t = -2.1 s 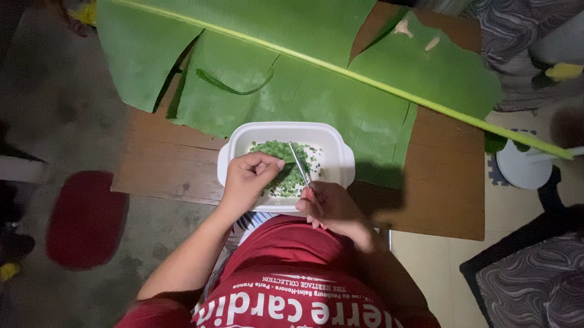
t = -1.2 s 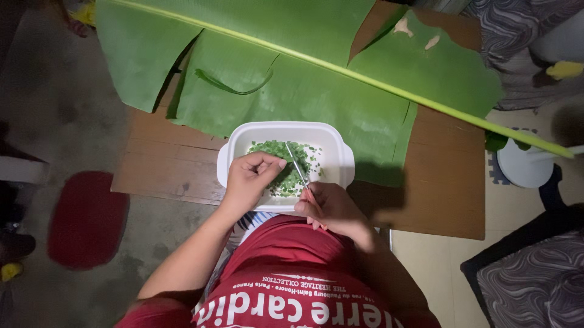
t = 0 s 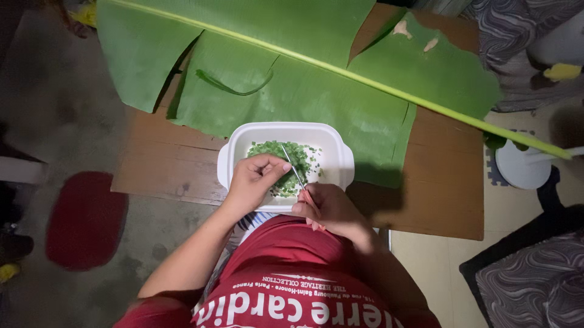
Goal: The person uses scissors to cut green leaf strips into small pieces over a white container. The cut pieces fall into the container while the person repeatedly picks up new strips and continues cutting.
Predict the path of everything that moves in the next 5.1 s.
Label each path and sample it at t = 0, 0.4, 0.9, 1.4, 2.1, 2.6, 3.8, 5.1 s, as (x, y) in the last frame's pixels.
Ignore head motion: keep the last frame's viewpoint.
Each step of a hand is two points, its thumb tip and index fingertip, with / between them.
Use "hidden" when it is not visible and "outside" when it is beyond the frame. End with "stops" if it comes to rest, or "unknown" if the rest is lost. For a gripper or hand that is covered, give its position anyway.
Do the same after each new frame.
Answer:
orange-handled scissors: (303, 187) (310, 180) (311, 181) (318, 180) (316, 179) (315, 178) (321, 168) (304, 179)
long green leaf strip: (230, 89) (230, 89) (230, 89) (230, 89) (230, 89) (230, 82) (233, 103) (256, 184)
left hand: (286, 168)/(287, 169) (282, 165)/(284, 167) (288, 169)/(289, 156) (273, 158)/(277, 145) (253, 97)/(248, 85) (252, 87)/(250, 86) (245, 124)/(246, 123) (279, 192)/(281, 191)
right hand: (293, 207)/(304, 212) (301, 202)/(308, 209) (314, 214)/(307, 208) (310, 206)/(308, 200) (305, 199)/(307, 198) (305, 199)/(307, 198) (306, 188)/(305, 182) (299, 203)/(303, 190)

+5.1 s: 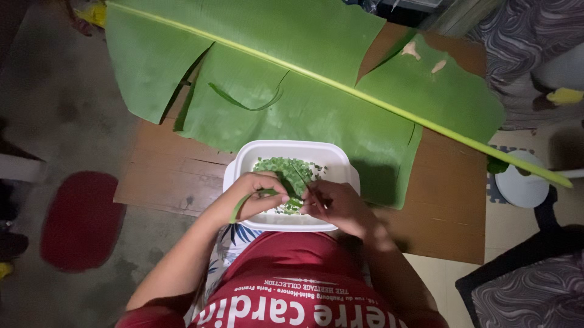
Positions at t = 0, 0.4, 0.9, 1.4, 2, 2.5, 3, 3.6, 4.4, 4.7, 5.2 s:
orange-handled scissors: (308, 189) (329, 180) (318, 195) (322, 185) (325, 190) (324, 190) (322, 188) (321, 186) (319, 190) stops
long green leaf strip: (265, 192) (263, 169) (259, 168) (264, 174) stops
left hand: (284, 201)/(286, 200) (264, 171)/(267, 171) (262, 170)/(262, 170) (267, 176)/(268, 177) stops
right hand: (303, 212)/(306, 200) (322, 205)/(314, 179) (315, 216)/(309, 206) (316, 204)/(310, 199) (318, 207)/(312, 207) (317, 209)/(313, 210) (315, 207)/(314, 208) (314, 206)/(315, 210) (311, 208)/(312, 211) stops

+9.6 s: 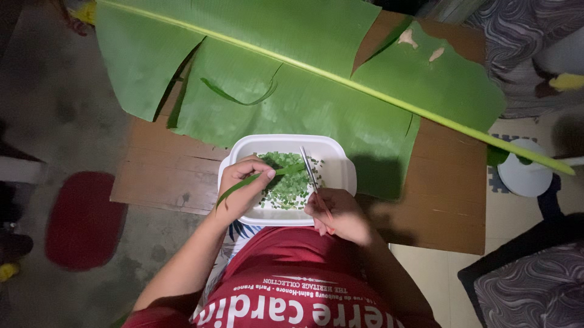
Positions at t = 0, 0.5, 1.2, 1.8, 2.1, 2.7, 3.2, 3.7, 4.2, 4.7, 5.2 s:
long green leaf strip: (259, 175) (259, 176) (257, 175) (258, 176) (260, 184) (268, 184) (261, 169) stops
left hand: (272, 174)/(273, 175) (275, 174)/(276, 174) (273, 172)/(274, 173) (276, 173)/(276, 174) (279, 182)/(281, 182) (260, 191)/(263, 191) (255, 177)/(259, 175) (260, 180)/(263, 179) (262, 179)/(262, 179) stops
right hand: (306, 207)/(310, 211) (301, 209)/(306, 215) (300, 212)/(307, 216) (299, 209)/(307, 215) (301, 206)/(304, 209) (309, 198)/(307, 199) (302, 209)/(307, 210) stops

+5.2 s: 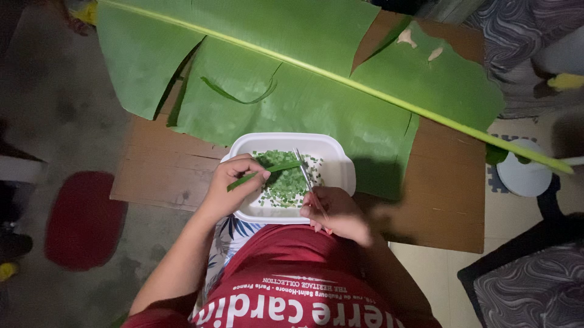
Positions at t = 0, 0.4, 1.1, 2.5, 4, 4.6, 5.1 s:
long green leaf strip: (263, 171) (267, 173) (265, 172) (267, 174) (267, 177) (271, 184) (282, 197)
left hand: (265, 177)/(265, 177) (269, 178)/(269, 178) (269, 176)/(269, 178) (273, 177)/(273, 178) (277, 178)/(277, 179) (279, 188)/(282, 188) (283, 203)/(283, 201)

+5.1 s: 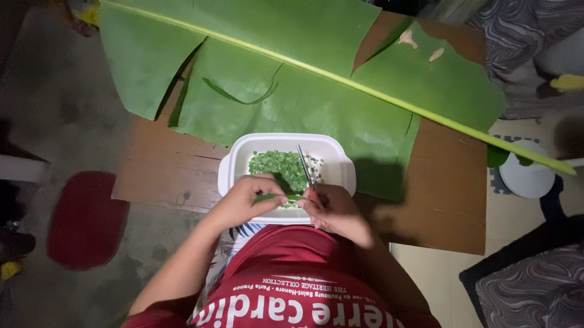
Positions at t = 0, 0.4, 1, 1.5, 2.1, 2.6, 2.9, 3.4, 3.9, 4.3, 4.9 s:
long green leaf strip: (281, 197) (282, 187) (272, 162) (277, 165) (276, 166) (279, 166) stops
left hand: (283, 203)/(283, 201) (262, 191)/(265, 189) (257, 171)/(256, 170) (264, 174)/(261, 175) (263, 173)/(260, 175) (265, 175)/(264, 176) (265, 175)/(264, 175) (268, 175)/(264, 176) stops

